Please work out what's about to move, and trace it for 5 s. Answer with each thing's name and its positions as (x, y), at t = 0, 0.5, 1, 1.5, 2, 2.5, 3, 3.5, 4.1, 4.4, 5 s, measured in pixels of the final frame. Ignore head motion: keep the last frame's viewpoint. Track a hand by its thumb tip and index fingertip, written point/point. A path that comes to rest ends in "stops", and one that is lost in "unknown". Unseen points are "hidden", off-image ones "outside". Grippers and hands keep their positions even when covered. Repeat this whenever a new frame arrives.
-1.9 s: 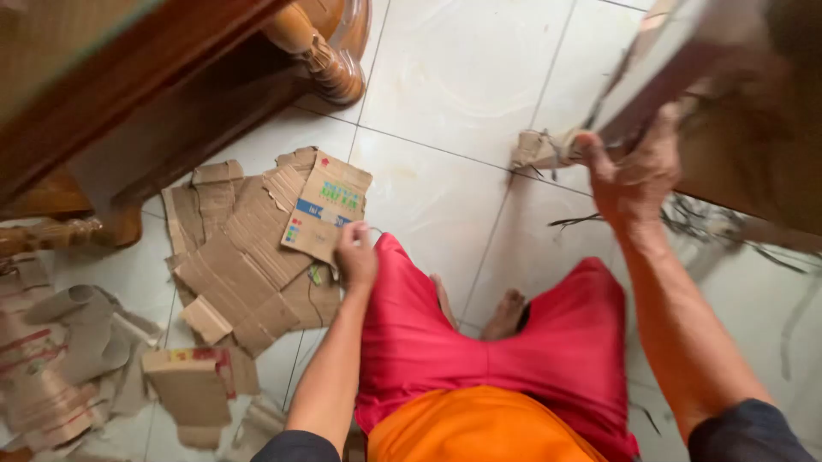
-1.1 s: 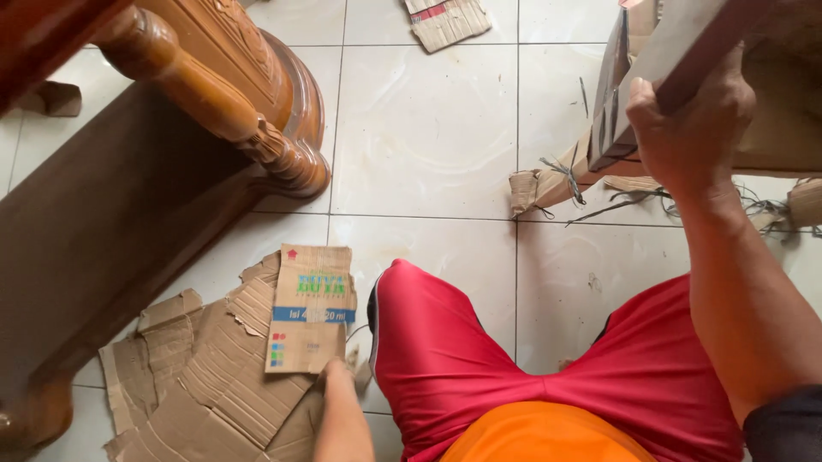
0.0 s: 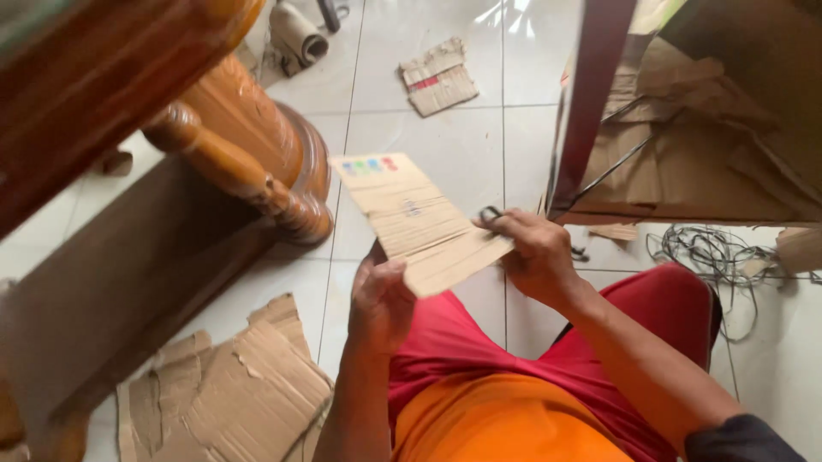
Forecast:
printed cardboard piece: (417, 222) (578, 145) (607, 86) (568, 42) (551, 36) (556, 52) (560, 57) (557, 33) (562, 45) (564, 37) (548, 50)
black plastic tie string: (491, 214) (667, 166) (667, 110) (667, 29) (632, 61) (676, 21) (712, 44) (693, 39) (678, 43) (693, 8) (654, 55)
left hand: (401, 265)/(404, 214) (567, 165)/(488, 94) (633, 101)/(511, 34) (623, 69)/(578, 48) (598, 80)/(545, 61) (596, 67)/(562, 50) (611, 63)/(566, 55) (612, 62)/(564, 44) (604, 68)/(548, 39) (594, 73)/(543, 39) (582, 78)/(520, 41)
right hand: (490, 235)/(483, 230) (625, 153)/(621, 169) (665, 72)/(662, 91) (651, 63)/(666, 9) (594, 118)/(628, 54) (652, 46)/outside (711, 20)/outside outside outside outside/(632, 30) (628, 57)/(615, 50)

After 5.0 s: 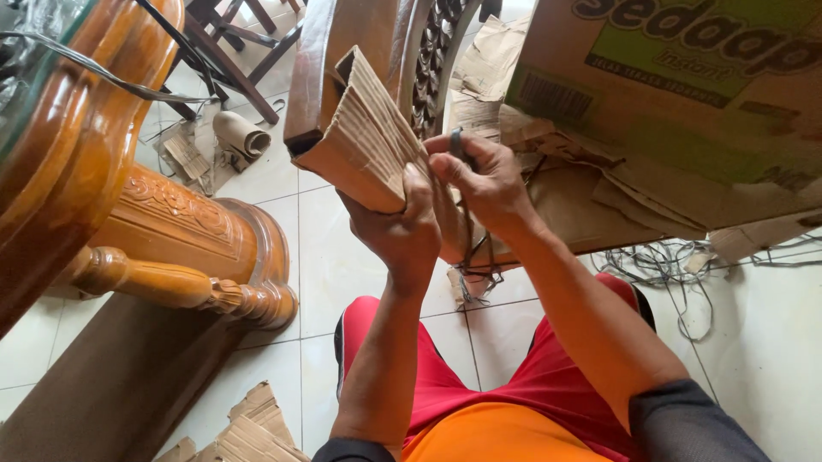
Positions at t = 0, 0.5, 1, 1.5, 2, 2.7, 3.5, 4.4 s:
printed cardboard piece: (379, 154) (361, 147) (368, 147) (377, 144) (411, 150) (416, 156) (397, 153) (376, 149)
black plastic tie string: (457, 148) (412, 127) (414, 123) (440, 135) (482, 204) (485, 205) (452, 112) (427, 111)
left hand: (408, 174)/(343, 159) (414, 172)/(363, 149) (420, 194)/(396, 155) (432, 176)/(374, 142) (431, 179)/(381, 151) (438, 182)/(382, 154) (440, 182)/(384, 150) (409, 161)/(374, 142)
right hand: (434, 154)/(427, 147) (394, 149)/(379, 98) (392, 143)/(385, 98) (400, 132)/(394, 102) (469, 94)/(454, 118) (461, 109)/(437, 97) (434, 123)/(421, 125) (392, 116)/(406, 125)

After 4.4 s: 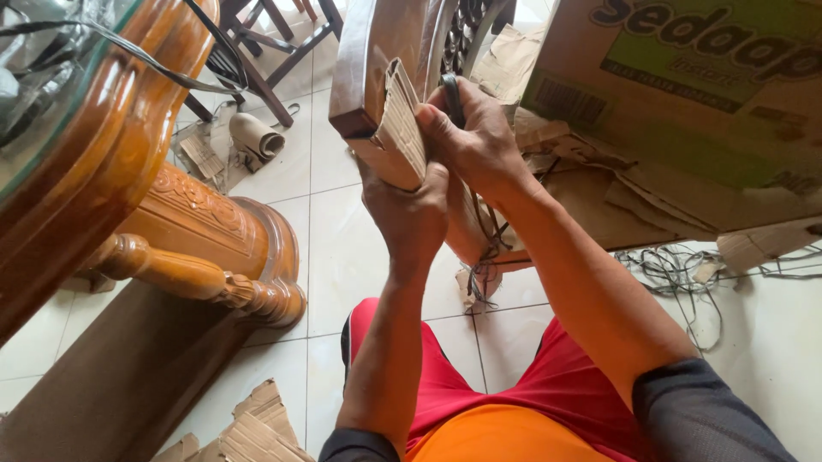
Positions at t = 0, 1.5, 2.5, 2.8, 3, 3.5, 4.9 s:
printed cardboard piece: (405, 141) (421, 139) (427, 166) (429, 157) (409, 153) (411, 152) (411, 165)
black plastic tie string: (455, 105) (517, 240) (498, 247) (359, 145) (360, 145) (358, 157) (363, 180)
left hand: (436, 153)/(402, 134) (408, 154)/(393, 144) (350, 132)/(347, 132) (336, 140)/(333, 147) (333, 142)/(328, 149) (336, 158)/(320, 163) (338, 222)/(361, 234)
right hand: (422, 108)/(433, 119) (442, 86)/(442, 96) (443, 93)/(430, 81) (470, 125)/(470, 106) (410, 202)/(444, 127) (407, 185)/(434, 120) (401, 179)/(423, 133)

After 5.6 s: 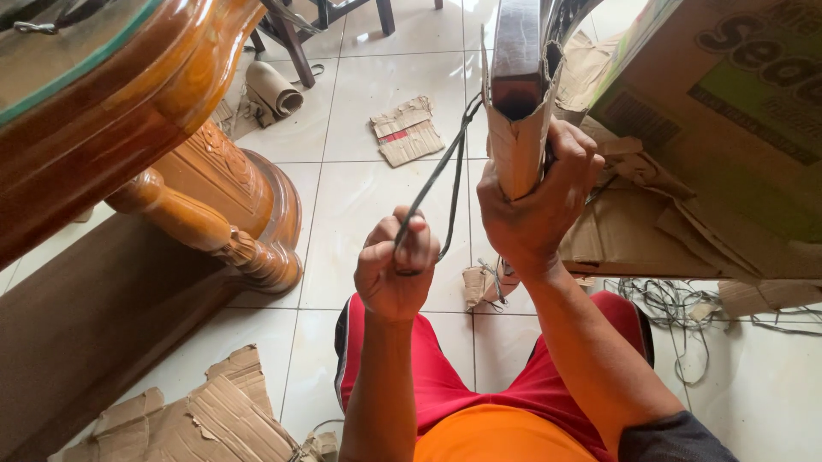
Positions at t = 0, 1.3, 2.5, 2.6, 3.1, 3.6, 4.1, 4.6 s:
printed cardboard piece: (518, 151) (545, 146) (530, 157) (527, 155) (531, 160) (528, 156) (528, 156) (518, 141)
black plastic tie string: (443, 173) (562, 174) (526, 161) (525, 158) (518, 179) (522, 176) (524, 197) (515, 205)
left hand: (395, 245)/(402, 259) (532, 181)/(506, 161) (534, 180)/(492, 181) (530, 181)/(486, 178) (537, 209)/(481, 170) (533, 204)/(488, 205) (520, 212)/(501, 215) (513, 210)/(509, 204)
right hand: (501, 164)/(545, 120) (574, 211)/(560, 191) (446, 300)/(463, 292) (448, 306)/(464, 294) (453, 314)/(467, 308) (484, 288)/(484, 279) (517, 254)/(542, 213) (491, 192)/(547, 139)

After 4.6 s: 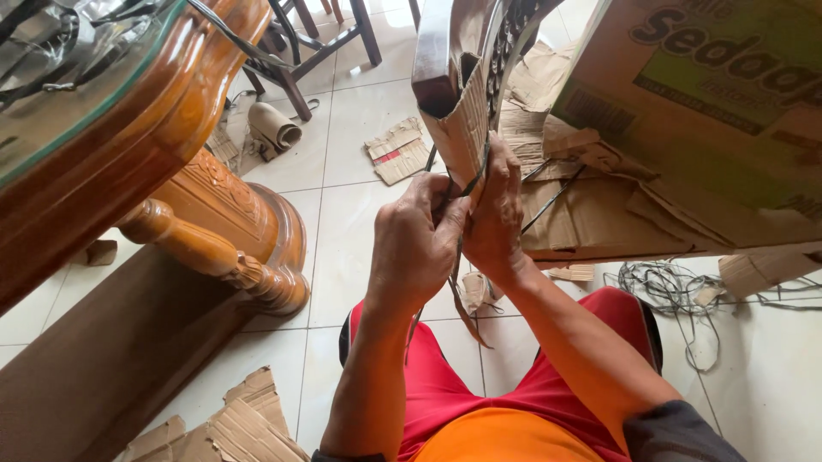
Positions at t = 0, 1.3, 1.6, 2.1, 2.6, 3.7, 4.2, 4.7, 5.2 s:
printed cardboard piece: (465, 141) (444, 145) (449, 141) (454, 147) stops
black plastic tie string: (462, 195) (461, 222) (460, 219) (453, 223) (450, 208) (461, 216) (460, 207) (461, 227) (470, 217)
left hand: (461, 199)/(458, 195) (470, 220)/(461, 217) (469, 225)/(463, 229) (465, 245)/(462, 227) (487, 265)/(487, 265) (444, 190)/(496, 196) (450, 189)/(467, 208) (449, 210)/(461, 219) (466, 206)/(471, 227)
right hand: (453, 190)/(493, 137) (448, 135)/(476, 87) (452, 139)/(476, 74) (464, 203)/(456, 192) (436, 222)/(460, 231) (446, 239)/(454, 260) (477, 247)/(485, 259) (470, 271)/(484, 290) (484, 254)/(491, 267)

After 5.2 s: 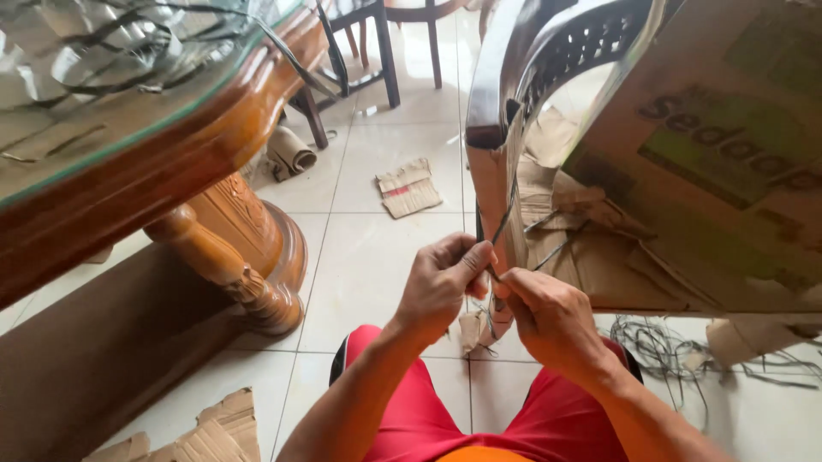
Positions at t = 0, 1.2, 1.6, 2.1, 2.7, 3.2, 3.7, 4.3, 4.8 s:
black plastic tie string: (495, 250) (476, 221) (481, 225) (494, 211) (495, 204) (504, 204) (509, 205) (517, 216) (509, 218)
left hand: (493, 239)/(495, 260) (477, 242)/(484, 243) (479, 247)/(486, 247) (445, 219)/(440, 215) (454, 215)/(456, 214) (483, 231)/(482, 238) (494, 218)/(501, 194) (513, 218)/(517, 213) (499, 210)/(487, 185)
right hand: (503, 287)/(509, 299) (488, 228)/(494, 257) (491, 232)/(488, 232) (587, 154)/(560, 182) (560, 189)/(543, 219) (587, 183)/(562, 217) (565, 237)/(544, 260) (508, 235)/(514, 176) (503, 222)/(503, 211)

